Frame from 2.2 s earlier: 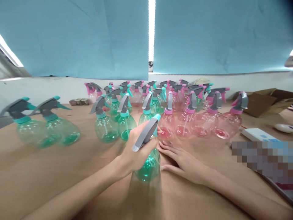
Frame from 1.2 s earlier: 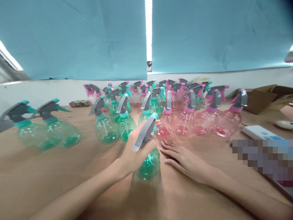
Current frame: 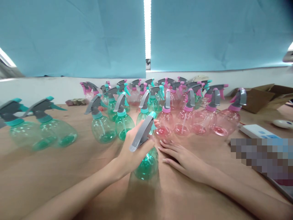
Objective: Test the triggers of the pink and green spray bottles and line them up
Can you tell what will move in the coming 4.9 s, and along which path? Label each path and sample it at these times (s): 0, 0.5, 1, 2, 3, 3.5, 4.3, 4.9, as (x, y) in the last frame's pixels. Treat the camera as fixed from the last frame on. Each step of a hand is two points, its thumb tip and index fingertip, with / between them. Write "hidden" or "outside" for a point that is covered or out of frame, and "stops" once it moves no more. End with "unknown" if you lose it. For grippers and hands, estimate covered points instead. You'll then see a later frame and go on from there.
left hand: (152, 139)/(149, 138) (152, 139)/(155, 135) (150, 138)/(154, 132) (152, 136)/(156, 123) (153, 136)/(156, 122) (150, 138)/(155, 131) (153, 138)/(158, 123) (155, 136)/(159, 121)

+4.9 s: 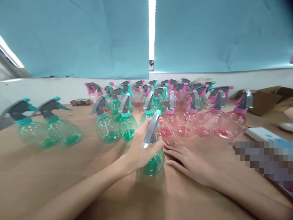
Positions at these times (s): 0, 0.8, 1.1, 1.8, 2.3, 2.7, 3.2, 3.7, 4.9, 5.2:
left hand: (160, 137)/(164, 122) (160, 136)/(164, 121) (160, 137)/(164, 121) (158, 138)/(160, 133) (159, 138)/(162, 121) (159, 138)/(164, 119) stops

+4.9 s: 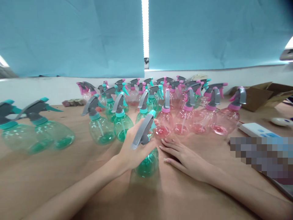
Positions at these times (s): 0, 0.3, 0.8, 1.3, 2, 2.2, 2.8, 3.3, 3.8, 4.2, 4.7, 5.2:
green spray bottle: (146, 153) (146, 153) (146, 153) (147, 153) (106, 167) (79, 173) (65, 147) (73, 135) (75, 132) (75, 127) stops
green spray bottle: (99, 125) (99, 125) (99, 125) (99, 125) (99, 125) (99, 125) (99, 125) (99, 125) (100, 130) (95, 138) (109, 183) (144, 161)
right hand: (165, 161)/(160, 147) (165, 161)/(160, 148) (165, 161)/(160, 148) (165, 162)/(158, 147) (102, 195)/(111, 157) (70, 203)/(89, 155) (93, 140)/(101, 127) (90, 133)/(103, 118) (91, 137)/(102, 125) (86, 149)/(97, 133) (96, 208)/(109, 171) (164, 175)/(159, 149)

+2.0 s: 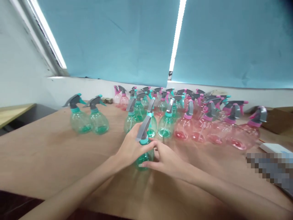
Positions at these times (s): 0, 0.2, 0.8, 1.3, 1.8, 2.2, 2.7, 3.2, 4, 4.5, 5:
green spray bottle: (144, 148) (124, 148) (110, 129) (114, 123) (114, 121) (114, 117) stops
green spray bottle: (131, 119) (131, 119) (131, 119) (131, 119) (131, 122) (129, 128) (148, 157) (173, 149) (174, 144) stops
left hand: (153, 141)/(150, 125) (126, 142)/(124, 135) (113, 123)/(111, 122) (116, 117)/(113, 118) (116, 116)/(113, 115) (111, 127)/(108, 120) (158, 141)/(154, 129) (178, 134)/(184, 128) (180, 132)/(182, 129) (182, 131)/(185, 123) (182, 131)/(186, 122)
right hand: (141, 166)/(144, 143) (119, 166)/(127, 138) (131, 128)/(136, 120) (127, 123)/(135, 114) (126, 127)/(133, 119) (124, 134)/(131, 125) (139, 172)/(146, 150) (184, 167)/(179, 147) (182, 168)/(176, 144) (184, 163)/(178, 147) (184, 163)/(178, 147)

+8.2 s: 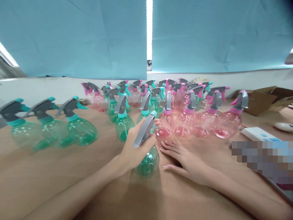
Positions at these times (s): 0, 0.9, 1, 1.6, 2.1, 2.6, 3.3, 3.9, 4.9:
left hand: (156, 135)/(160, 125) (156, 140)/(160, 127) (155, 139)/(160, 127) (152, 137)/(154, 133) (154, 135)/(157, 121) (154, 135)/(156, 119) (156, 135)/(156, 120) (154, 134)/(154, 123) (157, 139)/(160, 124)

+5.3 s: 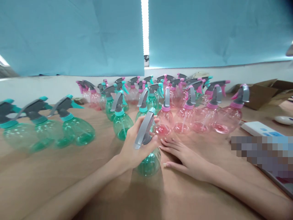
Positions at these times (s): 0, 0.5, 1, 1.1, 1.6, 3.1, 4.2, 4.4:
green spray bottle: (148, 152) (148, 153) (148, 153) (148, 152) (147, 153) (129, 160) (97, 135) (97, 130)
left hand: (156, 137)/(157, 120) (156, 137)/(157, 120) (157, 137)/(157, 121) (157, 137)/(157, 121) (155, 137)/(157, 128) (136, 143)/(138, 126) (101, 122)/(99, 121) (101, 118)/(99, 116)
right hand: (165, 167)/(159, 147) (165, 167)/(159, 147) (165, 167)/(159, 146) (165, 167)/(159, 146) (165, 167)/(159, 147) (153, 171)/(147, 152) (120, 131)/(124, 113) (116, 128)/(124, 113)

